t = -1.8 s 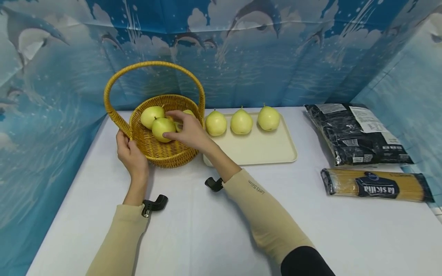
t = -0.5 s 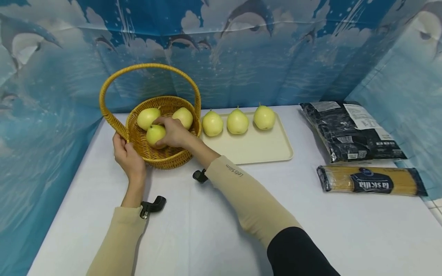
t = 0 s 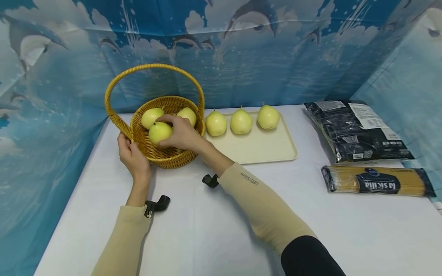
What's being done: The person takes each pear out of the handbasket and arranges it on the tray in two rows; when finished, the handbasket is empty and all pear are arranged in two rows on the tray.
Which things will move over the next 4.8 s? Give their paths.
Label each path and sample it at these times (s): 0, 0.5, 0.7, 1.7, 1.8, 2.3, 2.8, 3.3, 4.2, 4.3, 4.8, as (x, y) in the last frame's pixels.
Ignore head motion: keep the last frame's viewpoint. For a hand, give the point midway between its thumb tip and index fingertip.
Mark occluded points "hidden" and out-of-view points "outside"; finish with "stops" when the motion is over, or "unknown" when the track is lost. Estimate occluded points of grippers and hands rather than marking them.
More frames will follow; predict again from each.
yellow-green pear: (161, 134) (167, 127) (177, 129) (211, 135) (214, 136) (216, 150) (216, 151) (210, 151) (215, 150) stops
right hand: (164, 131) (172, 124) (184, 124) (218, 130) (222, 131) (224, 145) (224, 150) (219, 143) (226, 144) (227, 143) (228, 129)

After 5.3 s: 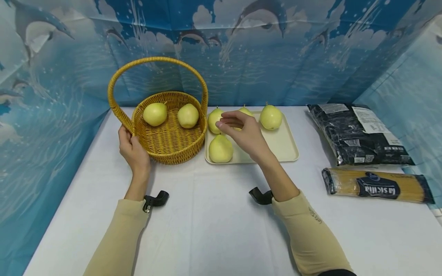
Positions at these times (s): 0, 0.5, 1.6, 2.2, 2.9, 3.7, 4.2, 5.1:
yellow-green pear: (188, 116) (188, 116) (185, 114) (179, 117) (178, 118) (179, 119) (191, 125) (235, 131)
right hand: (226, 121) (202, 119) (188, 108) (185, 114) (183, 115) (185, 115) (194, 120) (239, 126)

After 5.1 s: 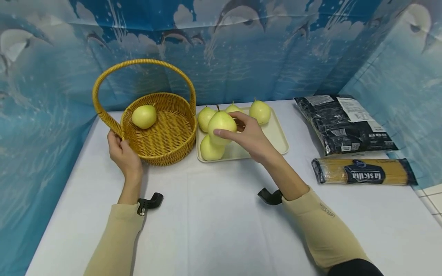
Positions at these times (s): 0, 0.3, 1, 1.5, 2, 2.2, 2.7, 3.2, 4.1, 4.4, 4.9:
yellow-green pear: (222, 128) (235, 130) (240, 144) stops
right hand: (226, 123) (240, 126) (245, 143) (246, 140) (247, 136) (250, 133) (252, 122) (245, 119) (204, 121) (188, 123) (176, 126)

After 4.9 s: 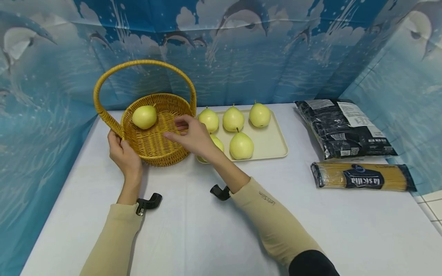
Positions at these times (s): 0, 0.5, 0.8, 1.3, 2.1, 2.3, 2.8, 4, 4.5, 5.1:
yellow-green pear: (144, 117) (144, 117) (144, 117) (144, 117) (142, 118) (142, 118) (143, 118) (145, 115) (155, 121) (183, 126)
right hand: (176, 127) (166, 119) (164, 115) (158, 108) (155, 113) (152, 113) (151, 115) (153, 111) (164, 115) (189, 119)

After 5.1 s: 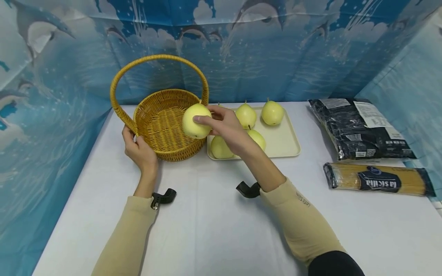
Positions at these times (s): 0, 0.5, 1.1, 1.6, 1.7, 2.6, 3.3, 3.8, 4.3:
yellow-green pear: (197, 121) (227, 125) (256, 125) (278, 121) (281, 124) (283, 139) (283, 142) stops
right hand: (203, 115) (234, 120) (263, 119) (284, 115) (286, 118) (289, 132) (290, 134) stops

